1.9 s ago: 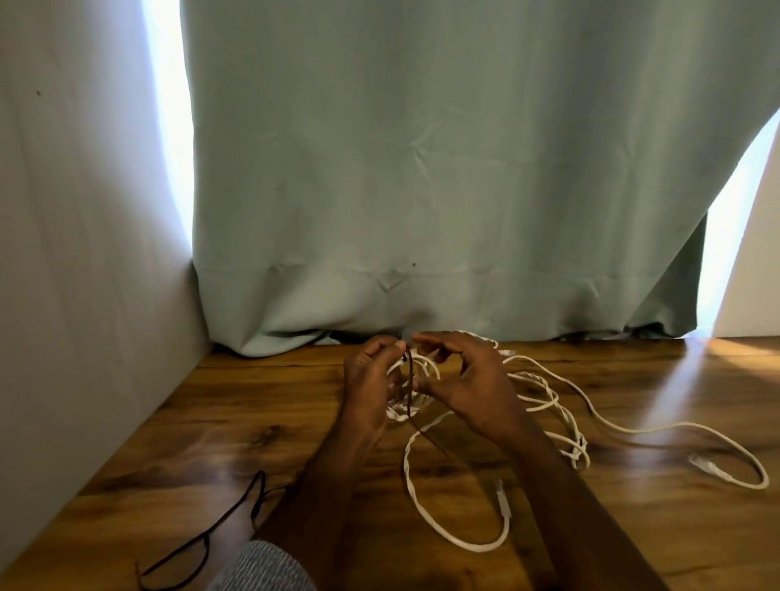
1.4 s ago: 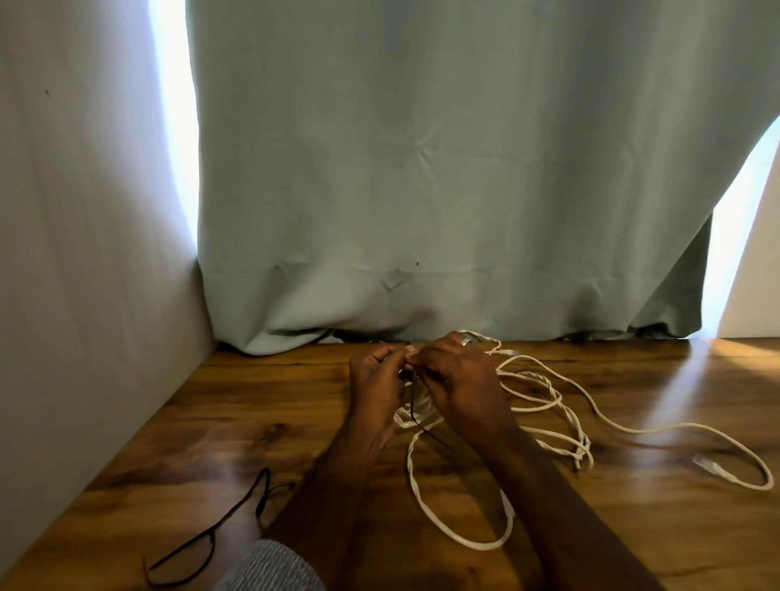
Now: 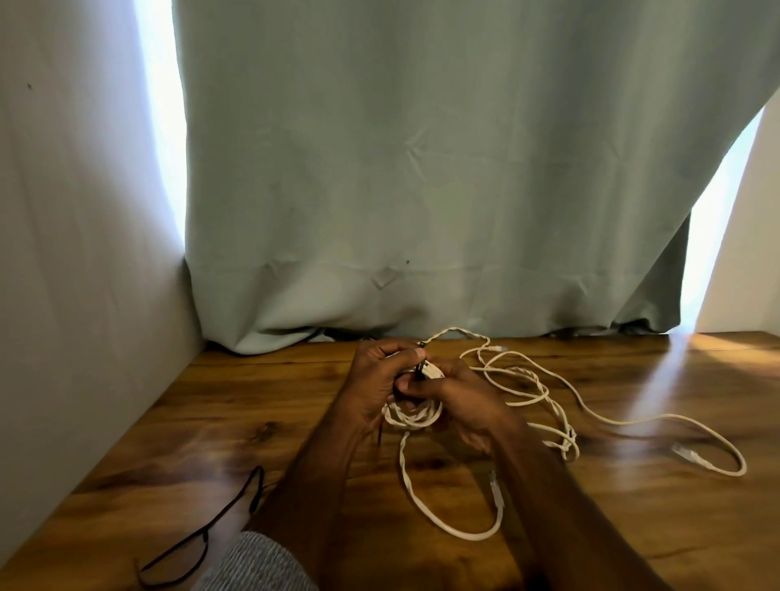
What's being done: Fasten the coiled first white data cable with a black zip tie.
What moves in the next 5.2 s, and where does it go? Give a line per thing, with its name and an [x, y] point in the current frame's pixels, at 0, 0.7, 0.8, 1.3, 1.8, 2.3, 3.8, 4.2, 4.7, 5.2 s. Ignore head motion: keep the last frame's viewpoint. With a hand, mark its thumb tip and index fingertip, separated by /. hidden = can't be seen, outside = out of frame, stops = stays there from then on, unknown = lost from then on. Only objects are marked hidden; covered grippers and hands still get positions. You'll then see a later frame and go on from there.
coiled white data cable: [413, 400] [410, 396] [411, 398] [428, 409] [422, 399] [419, 409] [415, 399] [420, 398] [420, 383] [428, 385]
black zip tie: [417, 370] [410, 369] [416, 366] [435, 349] [425, 347] [422, 358] [418, 368] [422, 368] [412, 352] [424, 358]
left hand: [418, 352]/[426, 358] [414, 352]/[422, 357] [415, 355]/[424, 358] [431, 365]/[440, 371] [416, 356]/[420, 357] [413, 367]/[414, 372] [417, 353]/[422, 357] [418, 353]/[424, 355] [408, 340]/[418, 348] [417, 340]/[429, 349]
right hand: [401, 388]/[396, 379] [426, 349]/[408, 361] [428, 358]/[410, 359] [433, 362]/[443, 339] [432, 343]/[432, 340] [420, 352]/[416, 353] [417, 371]/[407, 374] [422, 389]/[410, 379] [446, 354]/[410, 354] [439, 369]/[413, 359]

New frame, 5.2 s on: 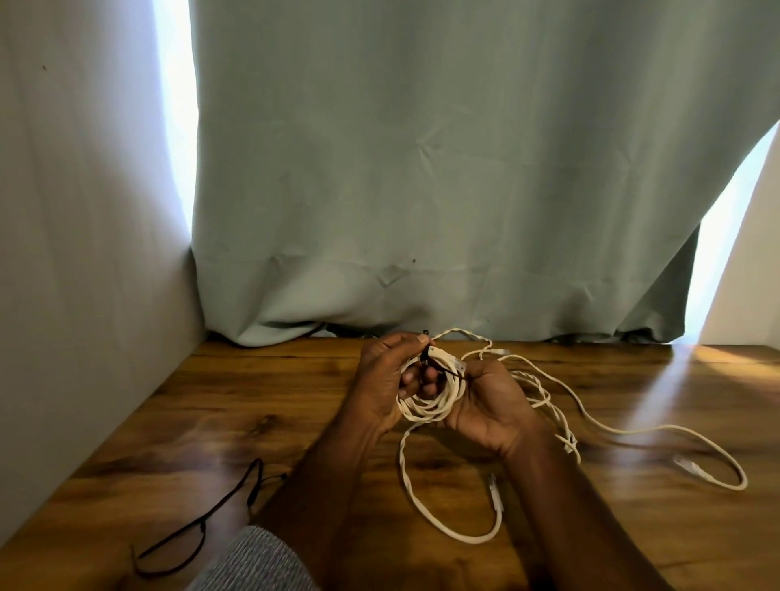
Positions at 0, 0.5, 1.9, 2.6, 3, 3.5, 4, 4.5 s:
coiled white data cable: [431, 385] [437, 396] [433, 409] [443, 414] [444, 413] [442, 413] [437, 403] [439, 407]
black zip tie: [428, 358] [436, 364] [436, 370] [455, 360] [454, 362] [450, 359] [443, 358] [446, 372]
left hand: [422, 339]/[433, 349] [435, 351]/[445, 360] [434, 363]/[444, 370] [446, 370]/[452, 377] [444, 366]/[447, 372] [440, 365]/[445, 373] [432, 355]/[439, 362] [440, 359]/[451, 367]
right hand: [443, 369]/[417, 358] [442, 376]/[421, 370] [445, 360]/[436, 360] [466, 332]/[463, 330] [465, 331]/[461, 330] [459, 337]/[457, 327] [452, 342]/[451, 330] [451, 357]/[447, 339]

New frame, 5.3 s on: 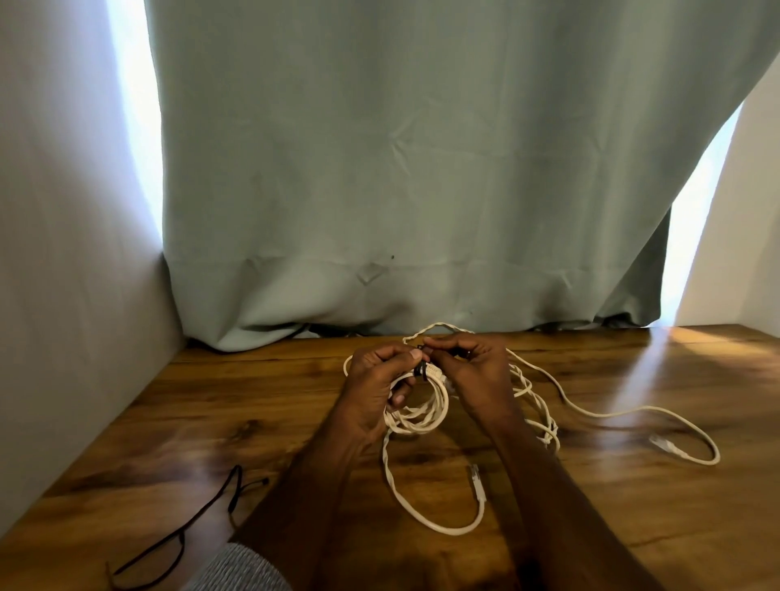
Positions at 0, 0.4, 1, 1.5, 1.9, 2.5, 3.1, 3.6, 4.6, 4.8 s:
coiled white data cable: [418, 401] [418, 402] [417, 403] [415, 404] [416, 402] [410, 404] [406, 403] [410, 397] [403, 397] [400, 391]
black zip tie: [422, 366] [421, 368] [420, 369] [418, 370] [419, 368] [416, 367] [411, 360] [417, 346] [418, 344] [420, 334]
left hand: [417, 353]/[429, 360] [416, 353]/[427, 363] [416, 353]/[427, 362] [413, 354]/[425, 361] [413, 352]/[426, 361] [409, 355]/[418, 364] [407, 356]/[404, 355] [410, 355]/[419, 353] [413, 366]/[409, 359] [410, 364]/[409, 358]
right hand: [425, 349]/[424, 335] [424, 351]/[421, 337] [422, 354]/[419, 339] [421, 355]/[417, 337] [422, 353]/[420, 338] [422, 350]/[413, 337] [421, 334]/[416, 339] [432, 326]/[425, 333] [418, 341]/[409, 347] [419, 337]/[410, 351]

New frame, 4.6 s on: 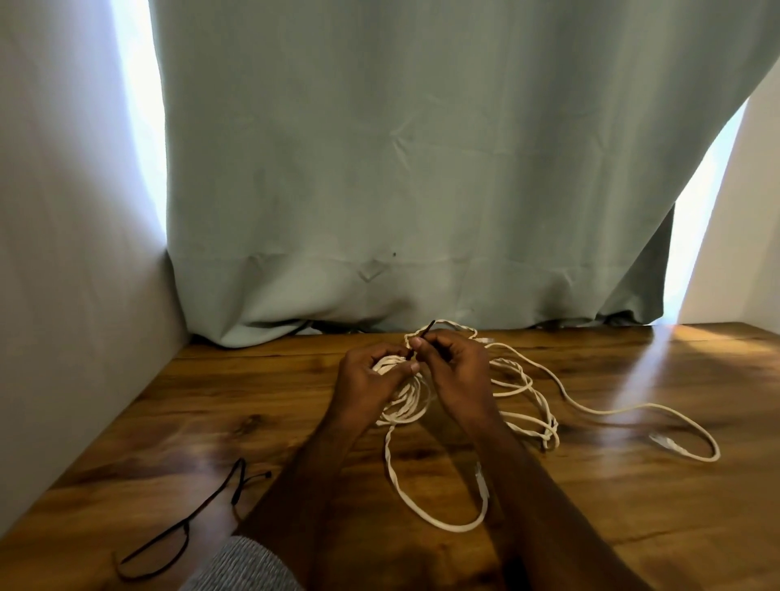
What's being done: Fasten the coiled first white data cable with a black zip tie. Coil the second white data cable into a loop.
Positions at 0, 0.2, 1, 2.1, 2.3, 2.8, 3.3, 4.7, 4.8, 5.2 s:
coiled white data cable: [405, 392] [401, 387] [364, 380] [188, 427] stops
black zip tie: [419, 340] [422, 330] [367, 342] [199, 379] stops
twisted white data cable: [388, 442] [388, 442] [388, 442] [388, 442] [388, 442] [388, 442] [388, 442] [479, 236] [479, 247] [478, 233]
left hand: [415, 362]/[410, 355] [411, 360]/[411, 354] [361, 334]/[370, 335] [177, 392]/[161, 395] [189, 380]/[175, 384] [393, 393]/[374, 397] [444, 442]/[426, 410] [413, 339]/[394, 342] [399, 330]/[383, 345] [384, 327]/[393, 341]
right hand: [419, 337]/[411, 343] [420, 333]/[412, 347] [373, 349]/[374, 338] [202, 394]/[203, 402] [224, 380]/[229, 390] [417, 390]/[419, 393] [516, 445]/[505, 444] [483, 315]/[474, 334] stops

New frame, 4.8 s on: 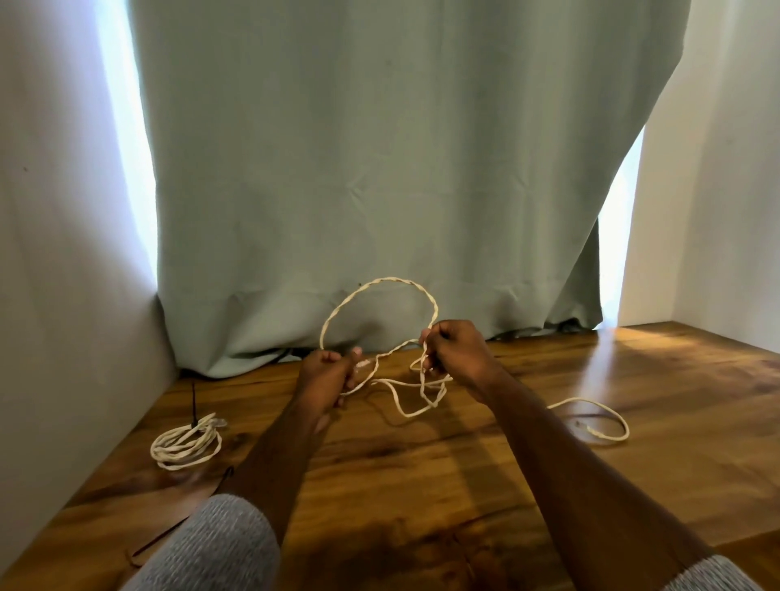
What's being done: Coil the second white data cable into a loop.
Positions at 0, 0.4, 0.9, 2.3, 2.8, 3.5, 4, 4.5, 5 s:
twisted white data cable: [400, 280] [399, 270] [370, 271] [333, 248] [296, 244] [323, 254] [326, 214] [268, 200] [304, 241]
smooth white data cable: [585, 401] [585, 401] [585, 401] [459, 385] [448, 382] [435, 400] [419, 386] [484, 370] [443, 414]
left hand: [360, 348]/[348, 362] [348, 347]/[356, 358] [400, 332]/[405, 345] [396, 292]/[408, 304] [353, 291]/[366, 303] [364, 282]/[376, 288] [408, 334]/[414, 337] [355, 299]/[359, 304] [388, 297]/[393, 306]
right hand: [428, 331]/[421, 345] [427, 329]/[418, 343] [411, 369]/[408, 364] [415, 337]/[418, 326] [450, 340]/[457, 338] [416, 337]/[419, 341] [409, 326]/[405, 322] [486, 327]/[491, 321] [456, 352]/[465, 342]

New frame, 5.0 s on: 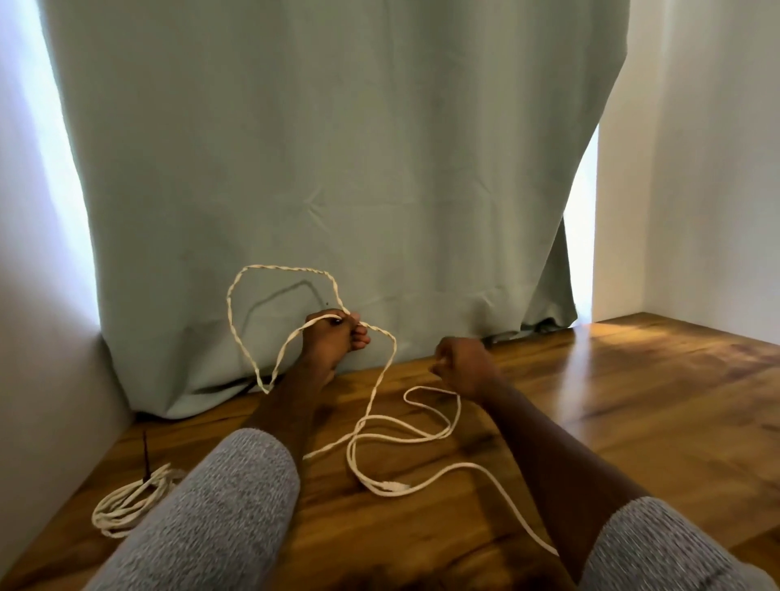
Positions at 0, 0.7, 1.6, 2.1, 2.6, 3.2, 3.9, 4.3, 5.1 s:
twisted white data cable: [250, 267] [312, 303] [225, 265] [274, 290] [296, 307] [283, 393] [311, 333] [292, 337] [353, 338]
smooth white data cable: [420, 439] [421, 428] [454, 450] [450, 428] [458, 414] [432, 422] stops
left hand: [354, 316]/[360, 325] [399, 366]/[394, 380] [329, 287]/[335, 293] [364, 306]/[370, 314] [379, 325]/[385, 337] [411, 378]/[417, 412] [388, 383]/[386, 416] [350, 349]/[371, 385] [322, 344]/[345, 327]
right hand: [431, 368]/[440, 356] [398, 334]/[394, 342] [434, 415]/[418, 400] [446, 388]/[450, 387] [447, 331]/[441, 302] [500, 420]/[468, 343] [382, 346]/[367, 341] [385, 346]/[382, 350] [364, 354]/[370, 356]

